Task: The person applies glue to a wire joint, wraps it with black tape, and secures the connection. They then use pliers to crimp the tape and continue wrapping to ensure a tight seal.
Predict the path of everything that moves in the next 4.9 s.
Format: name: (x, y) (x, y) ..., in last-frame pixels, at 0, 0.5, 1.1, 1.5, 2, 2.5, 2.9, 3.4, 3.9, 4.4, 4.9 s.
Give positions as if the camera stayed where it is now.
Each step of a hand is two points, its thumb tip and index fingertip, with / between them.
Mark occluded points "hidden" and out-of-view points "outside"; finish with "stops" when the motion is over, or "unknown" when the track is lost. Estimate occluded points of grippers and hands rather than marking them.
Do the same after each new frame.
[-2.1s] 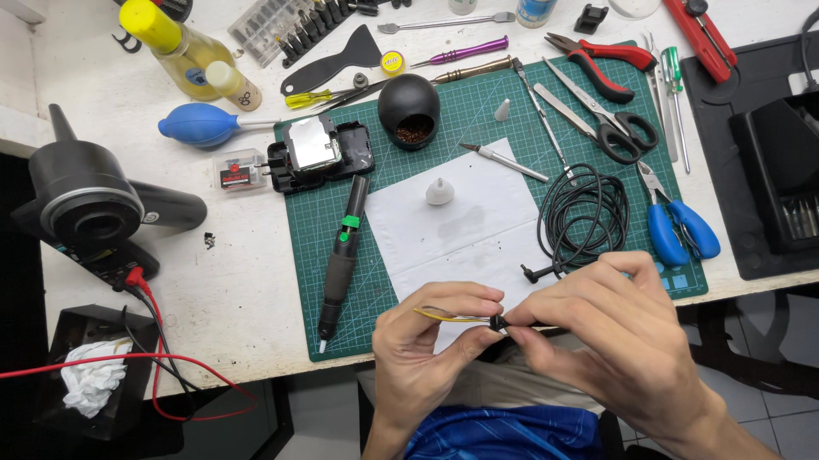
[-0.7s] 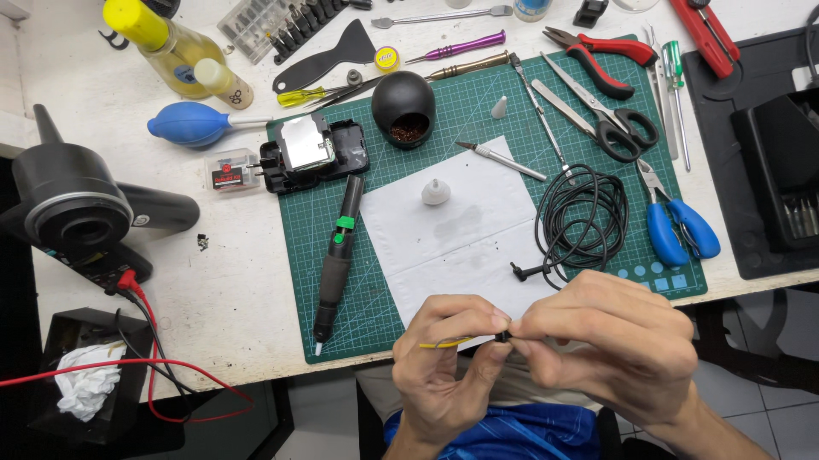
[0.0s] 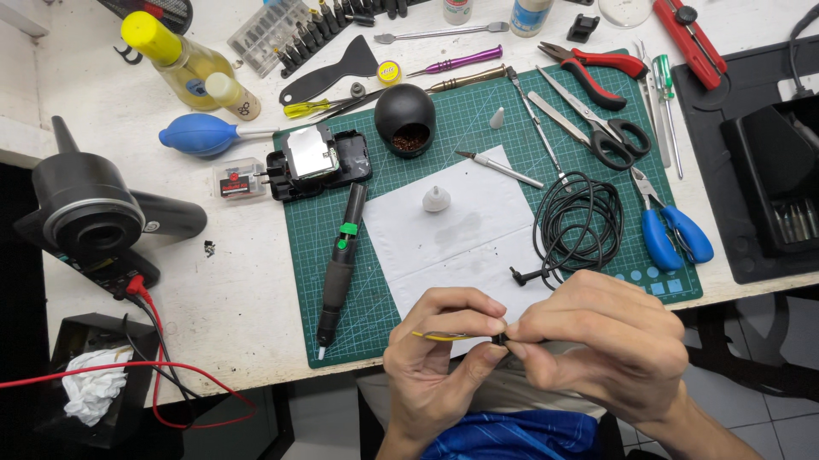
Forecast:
black power cable with yellow wire end: (500, 339) (502, 344) (505, 350) (504, 356) (501, 355) (502, 332) (502, 335) (505, 334) (501, 327) (494, 325) (506, 325)
right hand: (513, 338)/(520, 337) (511, 345)/(523, 336) (505, 347)/(522, 341) (508, 358)/(516, 345) (503, 358)/(514, 344) (511, 341)/(523, 323) (511, 336)/(526, 325) (511, 330)/(527, 328) (507, 330)/(523, 321) (500, 323)/(518, 318) (514, 333)/(529, 322)

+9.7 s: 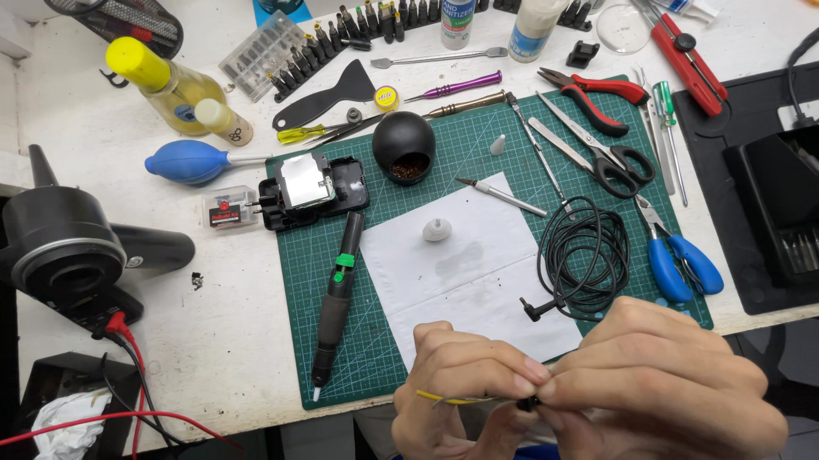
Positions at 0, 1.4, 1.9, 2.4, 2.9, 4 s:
black power cable with yellow wire end: (527, 402) (516, 367) (512, 364) (516, 359) (515, 361) (514, 372)
left hand: (527, 405)/(528, 386) (515, 373)/(507, 355) (509, 364)/(505, 350) (506, 361)/(505, 347) (507, 363)/(505, 351) (506, 383)/(503, 362)
right hand: (529, 392)/(543, 387) (520, 358)/(535, 364) (527, 369)/(530, 360) (525, 381)/(542, 336) (526, 371)/(534, 348) (527, 375)/(541, 365)

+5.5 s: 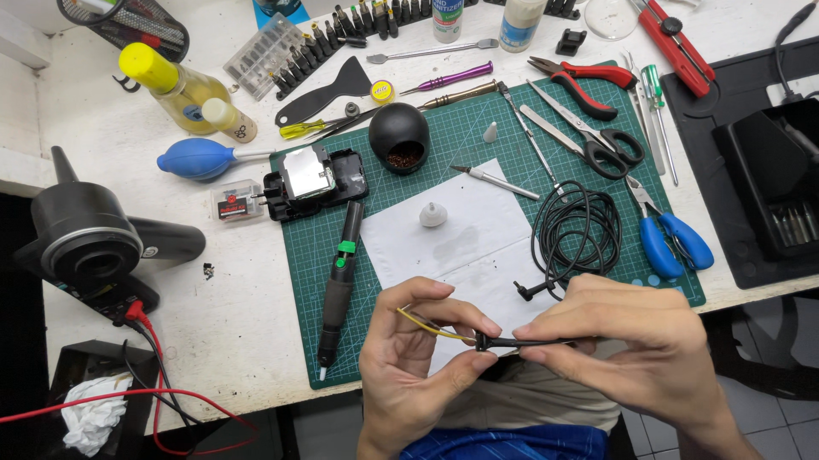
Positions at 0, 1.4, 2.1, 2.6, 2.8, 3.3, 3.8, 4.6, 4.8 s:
black power cable with yellow wire end: (494, 341) (506, 317) (502, 322) (518, 348) (508, 355) (504, 362) (511, 373) (508, 362) (510, 360)
left hand: (493, 355)/(446, 292) (501, 328)/(507, 312) (498, 327)/(498, 317) (511, 347)/(508, 333) (509, 358)/(507, 349) (509, 368)/(507, 354) (520, 370)/(517, 362) (515, 382)/(512, 354) (498, 365)/(514, 353)
right hand: (521, 355)/(520, 331) (535, 315)/(524, 298) (526, 326)/(529, 309) (530, 348)/(537, 348) (532, 348)/(537, 353) (538, 359)/(533, 354) (543, 368)/(539, 358) (550, 370)/(540, 354) (547, 372)/(534, 359)

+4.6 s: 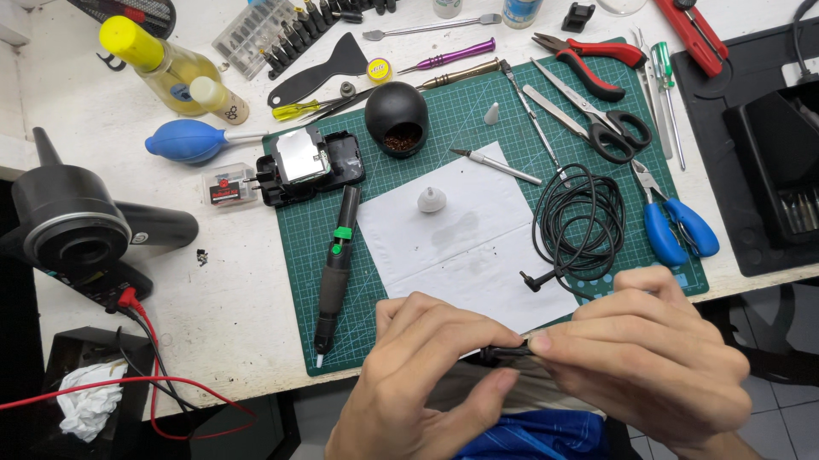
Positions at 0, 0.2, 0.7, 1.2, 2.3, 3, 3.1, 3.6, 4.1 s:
black power cable with yellow wire end: (507, 350) (509, 349) (509, 348) (520, 338) (535, 324) (553, 332) (549, 334) (534, 352) (538, 373)
left hand: (514, 371)/(511, 342) (496, 354)/(512, 342) (497, 355)/(513, 344) (509, 343)/(512, 326) (515, 330)/(522, 321) (524, 329)/(541, 328) (528, 333)/(540, 329) (517, 365)/(531, 324) (500, 389)/(528, 351)
right hand: (550, 359)/(540, 342) (547, 361)/(533, 347) (535, 355)/(531, 339) (540, 335)/(557, 334) (541, 341)/(549, 325) (561, 377)/(565, 344) (562, 353)/(583, 341) (554, 341)/(562, 343) (569, 377)/(556, 354)

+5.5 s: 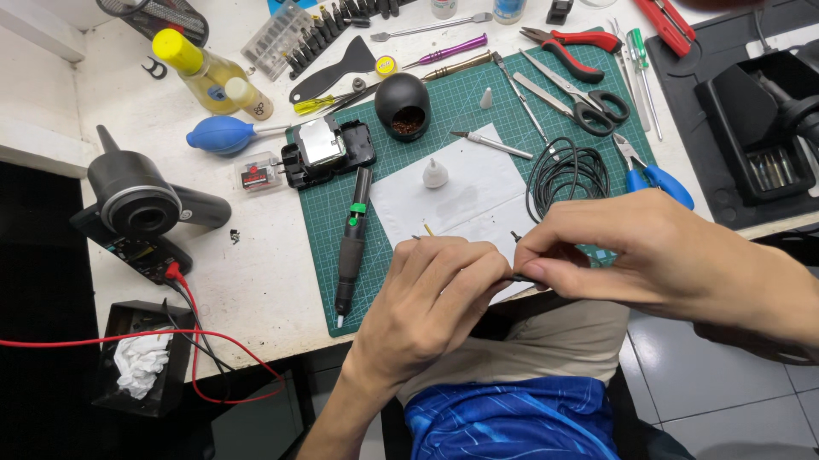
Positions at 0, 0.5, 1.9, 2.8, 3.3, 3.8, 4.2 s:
black power cable with yellow wire end: (518, 277) (520, 275) (515, 252) (515, 253) (532, 273) (511, 262) (519, 267)
left hand: (496, 278)/(500, 262) (495, 278)/(497, 265) (503, 259)/(510, 242) (506, 256)/(508, 244) (520, 272)/(522, 258) (509, 269)/(512, 253) (515, 269)/(520, 255)
right hand: (538, 277)/(529, 276) (528, 294)/(524, 279) (535, 251)/(532, 246) (536, 266)/(537, 245) (543, 282)/(550, 269) (539, 269)/(537, 257) (545, 271)/(543, 260)

